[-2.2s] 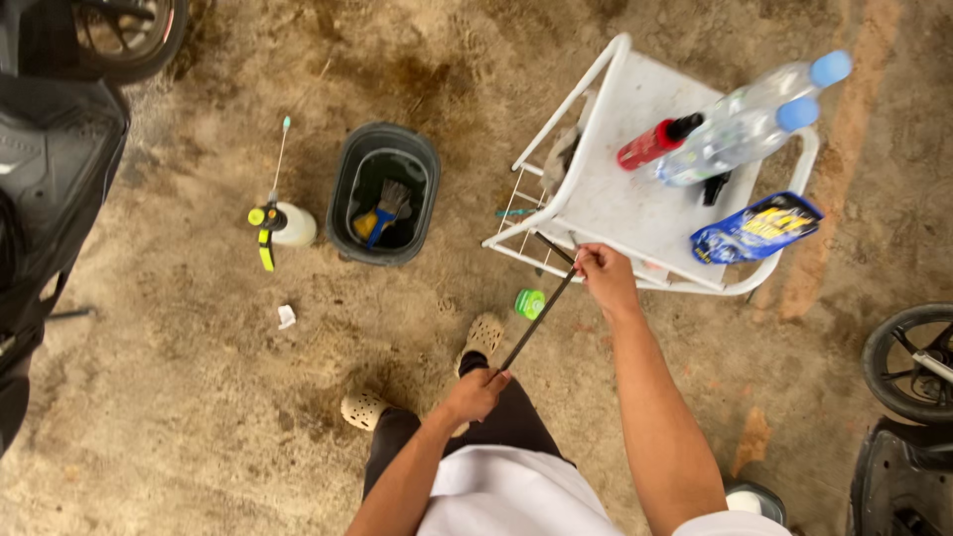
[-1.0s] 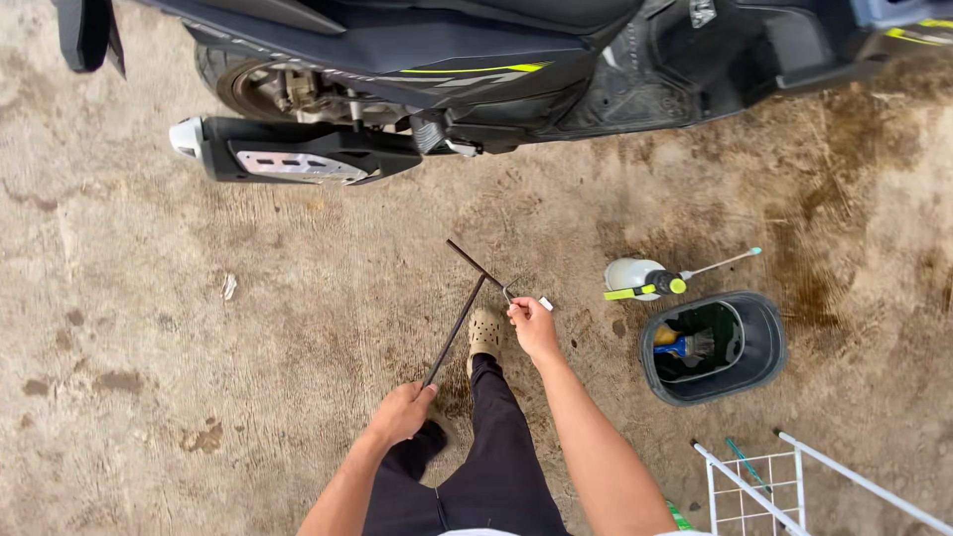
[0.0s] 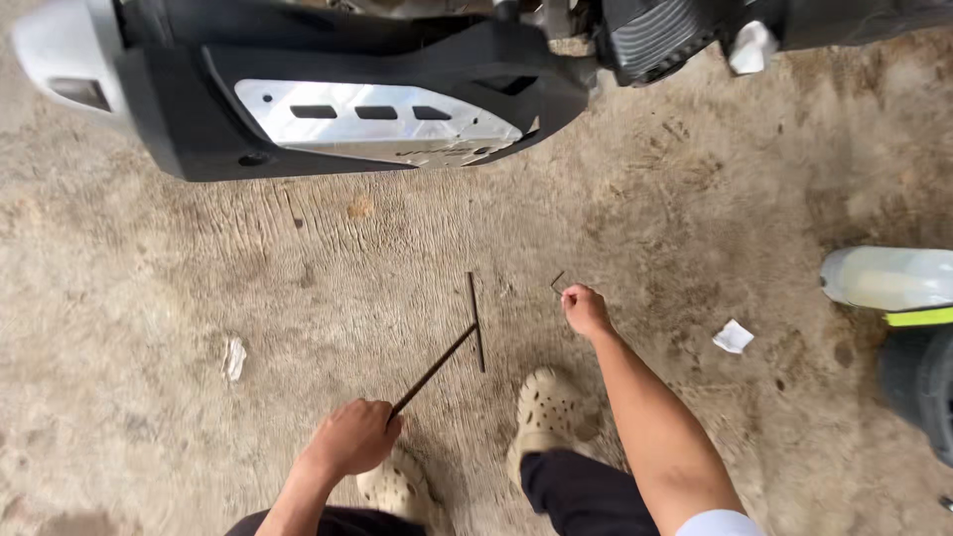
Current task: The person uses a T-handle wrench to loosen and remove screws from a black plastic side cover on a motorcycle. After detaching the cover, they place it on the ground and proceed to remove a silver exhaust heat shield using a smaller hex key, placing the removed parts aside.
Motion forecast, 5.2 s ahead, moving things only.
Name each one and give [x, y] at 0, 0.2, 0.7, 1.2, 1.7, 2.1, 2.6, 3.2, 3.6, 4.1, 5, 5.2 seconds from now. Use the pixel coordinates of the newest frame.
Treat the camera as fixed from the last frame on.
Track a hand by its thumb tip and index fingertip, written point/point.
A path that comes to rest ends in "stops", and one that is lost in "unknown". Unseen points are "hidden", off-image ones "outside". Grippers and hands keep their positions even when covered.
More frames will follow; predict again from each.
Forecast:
black T-handle wrench: [435, 369] [440, 363] [422, 392] [372, 354] [376, 367] [358, 379] [341, 415] [333, 416] [317, 437] [326, 425] [328, 446] [338, 428]
small metal hex key: [555, 284] [538, 277] [502, 316] stops
left hand: [400, 425]/[383, 440] [401, 398]/[383, 408] [364, 422]/[362, 431] [296, 328]/[310, 315] [285, 260]/[309, 255] [266, 252]/[292, 248] [258, 241]/[283, 238] [255, 231]/[289, 226] [258, 250]/[287, 228] [266, 277]/[294, 260] [278, 307]/[293, 282] [285, 303]/[295, 278]
right hand: [565, 299]/[564, 301] [545, 284]/[557, 274] [446, 369]/[446, 370] [391, 362]/[387, 383] [384, 399]/[380, 392] [348, 429]/[344, 419] outside/[354, 457] outside/[344, 473] outside outside outside outside

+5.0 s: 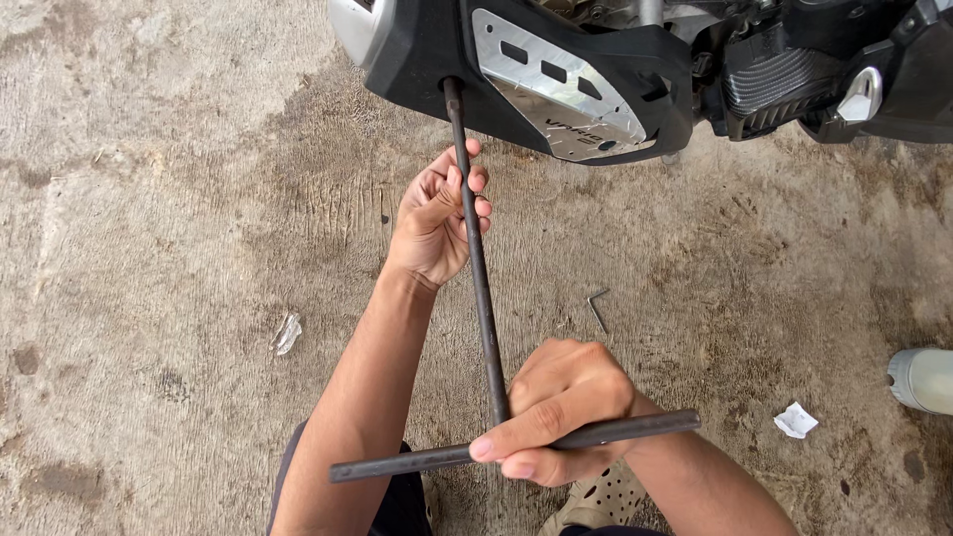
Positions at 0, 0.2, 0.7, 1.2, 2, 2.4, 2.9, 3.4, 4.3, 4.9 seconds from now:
black T-handle wrench: [481, 289] [497, 273] [501, 280] [475, 265] [456, 275] [448, 271] [453, 273] [464, 268] [492, 274] [492, 248]
left hand: [453, 164]/[476, 143] [456, 166]/[475, 145] [462, 165]/[484, 137] [451, 148]/[471, 133] [455, 161]/[473, 149] [450, 162]/[468, 150] [458, 158]/[474, 149] [460, 141]/[481, 148] [468, 138]/[496, 145] [481, 132]/[496, 135]
right hand: [518, 464]/[488, 447] [590, 452]/[548, 420] [606, 445]/[582, 424] [588, 407]/[589, 332] [461, 428]/[476, 405] [450, 421]/[473, 410] [455, 424]/[476, 412] [459, 397]/[494, 400] [497, 447]/[576, 372] [497, 352]/[475, 336]

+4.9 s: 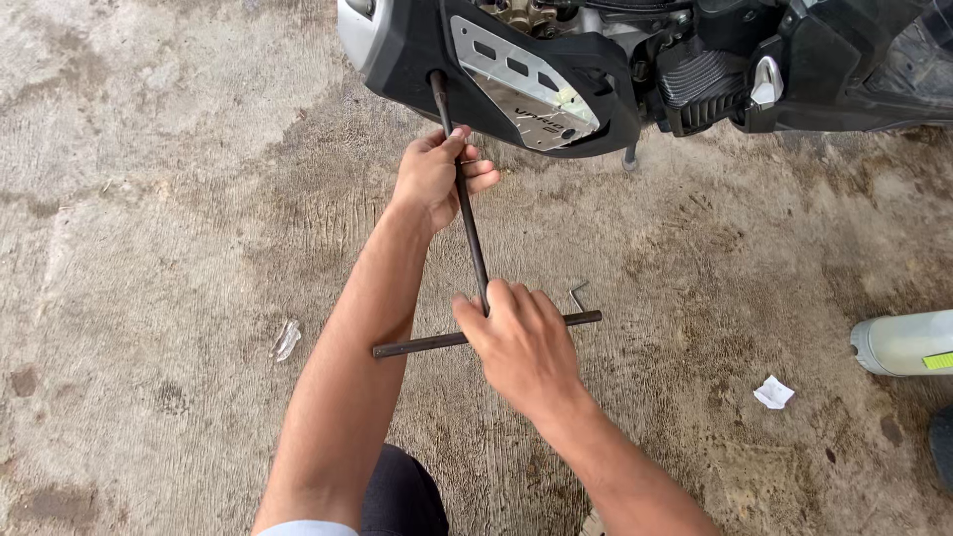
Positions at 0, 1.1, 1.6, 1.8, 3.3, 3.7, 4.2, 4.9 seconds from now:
black T-handle wrench: [469, 223] [470, 233] [457, 231] [450, 232] [465, 238] [458, 229] [458, 234] [443, 240]
left hand: [455, 130]/[468, 133] [456, 132]/[473, 139] [453, 127]/[466, 134] [447, 122]/[460, 130] [454, 129]/[463, 137] [449, 122]/[464, 130] [444, 119]/[459, 127] [434, 113]/[453, 127]
right hand: [478, 310]/[458, 294] [511, 355]/[473, 355] [465, 345]/[477, 326] [511, 357]/[486, 361] [472, 337]/[475, 328] [505, 344]/[458, 354] [466, 360]/[503, 347] [445, 375]/[464, 357]

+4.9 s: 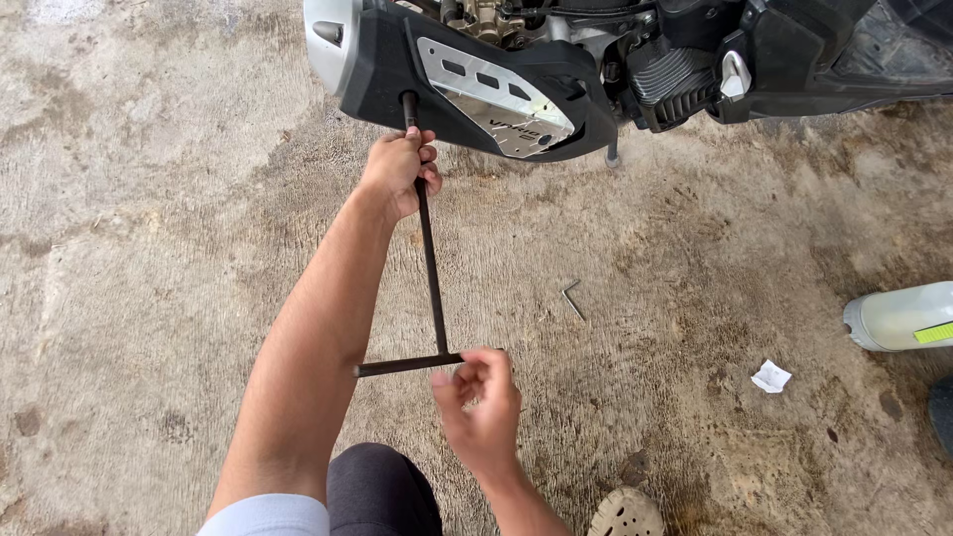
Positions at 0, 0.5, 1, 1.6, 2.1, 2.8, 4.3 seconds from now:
black T-handle wrench: [427, 246] [447, 248] [463, 261] [434, 243] [432, 238] [447, 238] [438, 239]
left hand: [411, 125]/[430, 136] [423, 133]/[438, 144] [436, 150]/[454, 161] [417, 125]/[438, 141] [419, 118]/[437, 139] [431, 134]/[441, 147] [433, 149]/[438, 153]
right hand: [437, 375]/[455, 357] [465, 339]/[469, 320] [486, 359]/[484, 345] [439, 344]/[436, 327] [437, 336]/[433, 322] [496, 346]/[534, 317] [467, 347]/[464, 371]

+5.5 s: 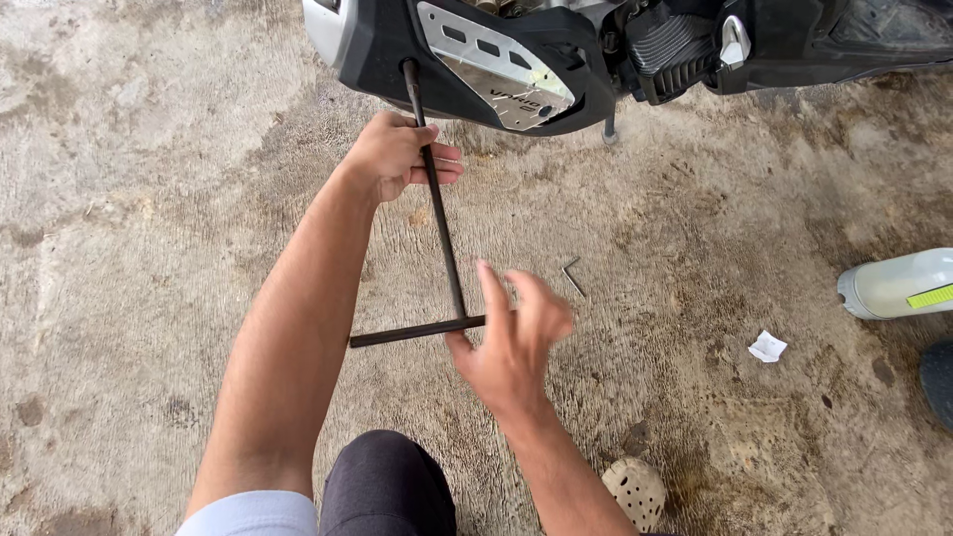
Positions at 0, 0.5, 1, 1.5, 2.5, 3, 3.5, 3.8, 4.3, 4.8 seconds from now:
black T-handle wrench: [441, 216] [449, 211] [464, 226] [553, 253] [568, 232] [558, 232] stops
left hand: [431, 122]/[437, 132] [429, 118]/[440, 128] [454, 139]/[462, 155] [545, 187]/[542, 186] [557, 168]/[556, 178] [552, 163]/[554, 173] [551, 164]/[553, 175] [561, 164]/[552, 178] [555, 160]/[555, 171] [552, 157]/[551, 166]
right hand: [445, 320]/[496, 280] [455, 305]/[457, 279] [478, 325]/[484, 290] [571, 330]/[570, 307] [589, 295]/[589, 268] [567, 323]/[560, 279] [600, 310]/[570, 305] [564, 302]/[558, 285] [589, 301]/[567, 302] [594, 307]/[555, 308]

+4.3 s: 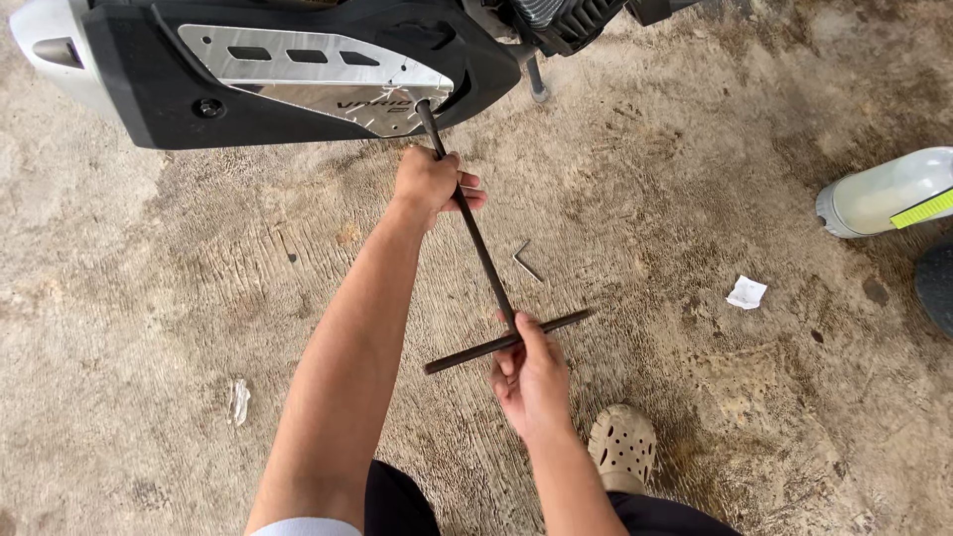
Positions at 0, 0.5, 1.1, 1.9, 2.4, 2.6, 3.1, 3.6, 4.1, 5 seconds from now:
black T-handle wrench: [475, 237] [473, 237] [480, 231] [481, 234] [487, 229] [484, 230] [479, 233] [484, 233] [485, 236] [506, 249]
left hand: [455, 158]/[463, 169] [453, 156]/[458, 163] [453, 148]/[458, 157] [450, 149]/[448, 152] [444, 143]/[452, 152] [446, 146]/[451, 147] [441, 146]/[447, 151] [444, 145]/[452, 153] [441, 147]/[452, 153] [406, 120]/[352, 146]
right hand: [524, 318]/[500, 323] [528, 326]/[487, 334] [539, 338]/[490, 381] [538, 326]/[517, 329] [566, 321]/[564, 321] [533, 312]/[523, 299] [559, 318]/[538, 333] [529, 346]/[539, 320] [592, 306]/[518, 297] [565, 333]/[555, 318]

